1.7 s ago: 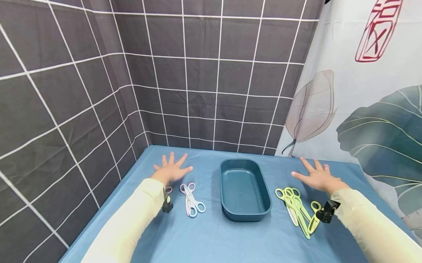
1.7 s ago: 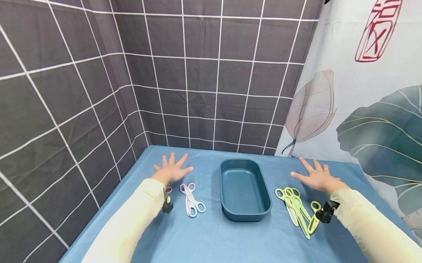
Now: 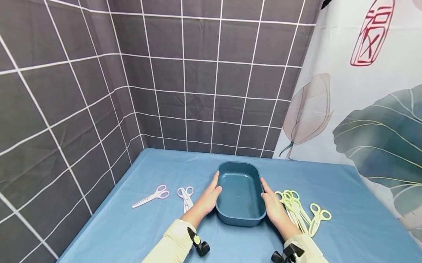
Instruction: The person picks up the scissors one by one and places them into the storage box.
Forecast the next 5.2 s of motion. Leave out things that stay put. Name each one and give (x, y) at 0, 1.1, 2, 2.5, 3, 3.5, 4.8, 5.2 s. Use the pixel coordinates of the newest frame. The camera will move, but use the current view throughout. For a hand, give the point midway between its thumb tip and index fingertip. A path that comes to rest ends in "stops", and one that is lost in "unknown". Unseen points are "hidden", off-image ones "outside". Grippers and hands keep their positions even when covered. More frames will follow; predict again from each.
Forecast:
pale green scissors: (296, 210) (296, 210) (293, 211) (292, 208) (279, 190) (259, 178) (230, 185) (230, 186)
right hand: (265, 185) (301, 209) (297, 213) (294, 203) (281, 185) (260, 172) (235, 183) (235, 183)

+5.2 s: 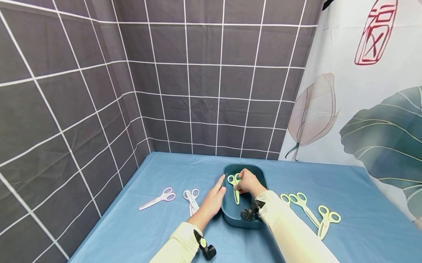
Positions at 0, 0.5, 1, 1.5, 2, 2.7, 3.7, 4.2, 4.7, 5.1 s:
right hand: (240, 185) (240, 186) (241, 186) (241, 186) (241, 185) (268, 168) (301, 184) (307, 205) stops

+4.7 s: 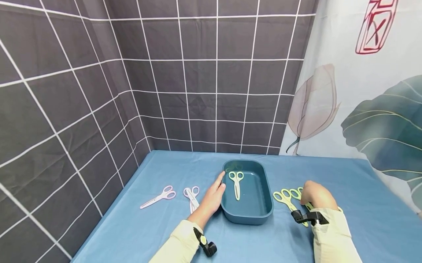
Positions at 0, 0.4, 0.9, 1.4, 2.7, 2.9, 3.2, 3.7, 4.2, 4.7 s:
light green scissors: (305, 202) (305, 201) (304, 197) (301, 193) (288, 188) (287, 188) (284, 188) (277, 189) (276, 186) (269, 186)
right hand: (307, 202) (308, 200) (309, 194) (305, 190) (290, 184) (289, 184) (286, 184) (279, 185) (279, 183) (272, 182)

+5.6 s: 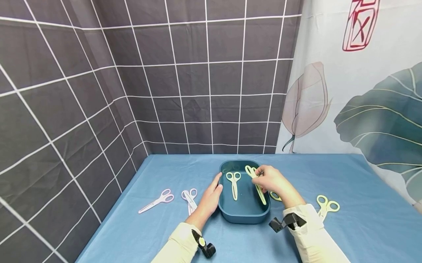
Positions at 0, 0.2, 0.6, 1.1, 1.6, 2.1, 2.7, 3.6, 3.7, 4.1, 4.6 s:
light green scissors: (256, 183) (255, 184) (253, 186) (251, 188) stops
right hand: (258, 180) (257, 180) (254, 181) (254, 184) (251, 185) (251, 182) (249, 182) (250, 181) (250, 181) (249, 182) (255, 170)

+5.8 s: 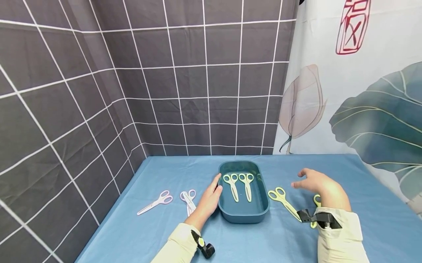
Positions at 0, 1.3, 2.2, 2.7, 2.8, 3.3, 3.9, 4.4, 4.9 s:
yellow scissors: (286, 203) (286, 203) (286, 203) (285, 202) (285, 201) (284, 200) (279, 188) (269, 177) (265, 174)
right hand: (300, 181) (301, 192) (294, 203) (291, 206) (292, 206) (287, 203) (279, 186) (271, 175) (269, 171)

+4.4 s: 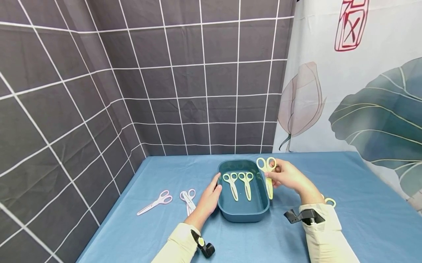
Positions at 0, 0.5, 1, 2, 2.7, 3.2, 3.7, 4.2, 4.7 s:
yellow scissors: (268, 176) (264, 173) (255, 174) (241, 185) (238, 196) (236, 197) (237, 201) (237, 204) (239, 204)
right hand: (270, 174) (268, 169) (259, 172) (240, 187) (240, 197) (240, 197) (242, 199) (238, 206) (240, 205)

